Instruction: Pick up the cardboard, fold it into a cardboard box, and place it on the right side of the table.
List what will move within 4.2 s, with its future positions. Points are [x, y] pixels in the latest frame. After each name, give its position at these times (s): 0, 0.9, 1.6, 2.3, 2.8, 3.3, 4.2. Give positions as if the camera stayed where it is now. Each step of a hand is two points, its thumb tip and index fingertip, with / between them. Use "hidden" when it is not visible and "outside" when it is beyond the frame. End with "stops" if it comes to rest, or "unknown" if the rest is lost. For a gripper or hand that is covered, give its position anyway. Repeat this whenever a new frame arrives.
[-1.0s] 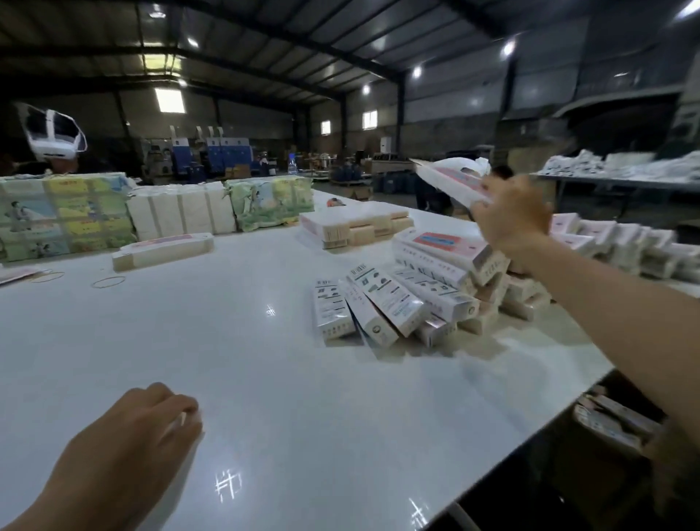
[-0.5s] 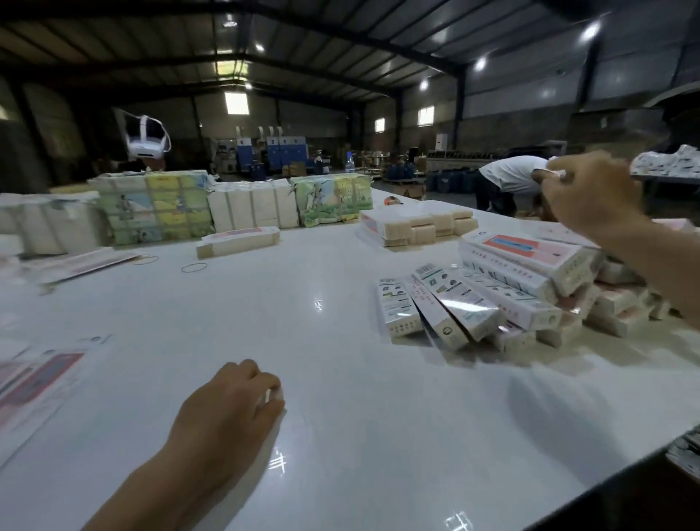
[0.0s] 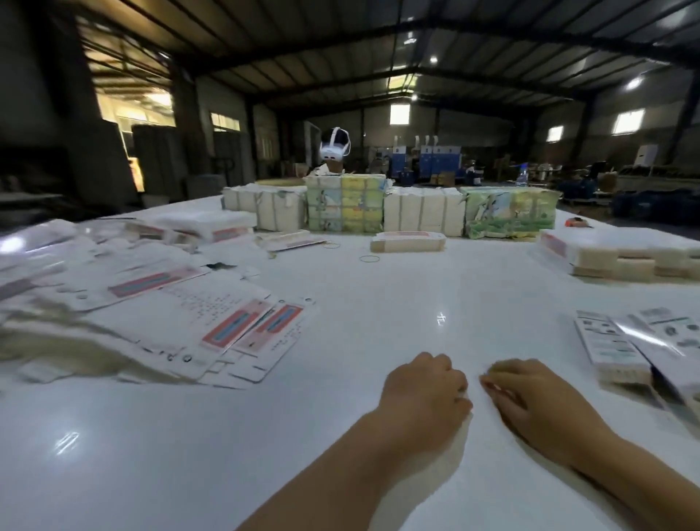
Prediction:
white cardboard carton with red and blue panel: [197, 319] [189, 310] [495, 353] [474, 370] [463, 353] [460, 364] [473, 367]
left hand: [464, 387]/[462, 382] [256, 317]/[247, 312] [508, 390]/[502, 325] [496, 407]/[467, 322] [481, 366]/[457, 315] [492, 381]/[465, 337] [505, 384]/[466, 347]
right hand: [487, 383]/[473, 375] [496, 403]/[483, 392] [534, 331]/[497, 338] [513, 382]/[493, 361] [552, 336]/[559, 322] [519, 356]/[521, 312] [509, 354]/[539, 302]

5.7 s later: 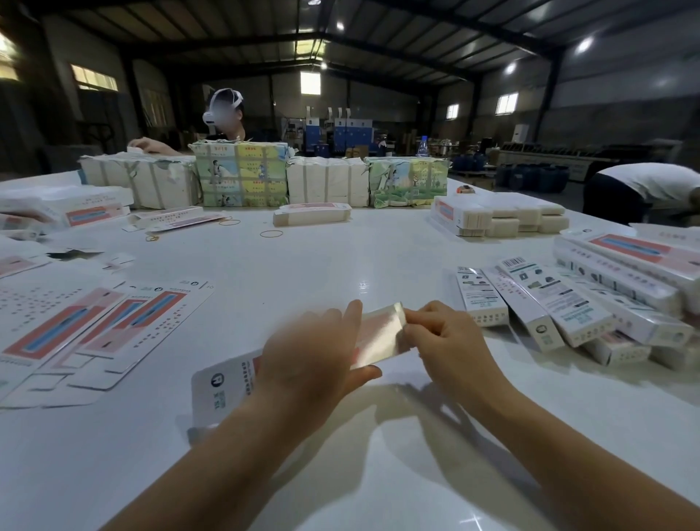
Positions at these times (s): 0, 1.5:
white cardboard carton with red and blue panel: [306, 361] [397, 277]
left hand: [366, 382]/[342, 312] [354, 368]/[351, 364]
right hand: [406, 330]/[393, 347] [423, 294]/[420, 265]

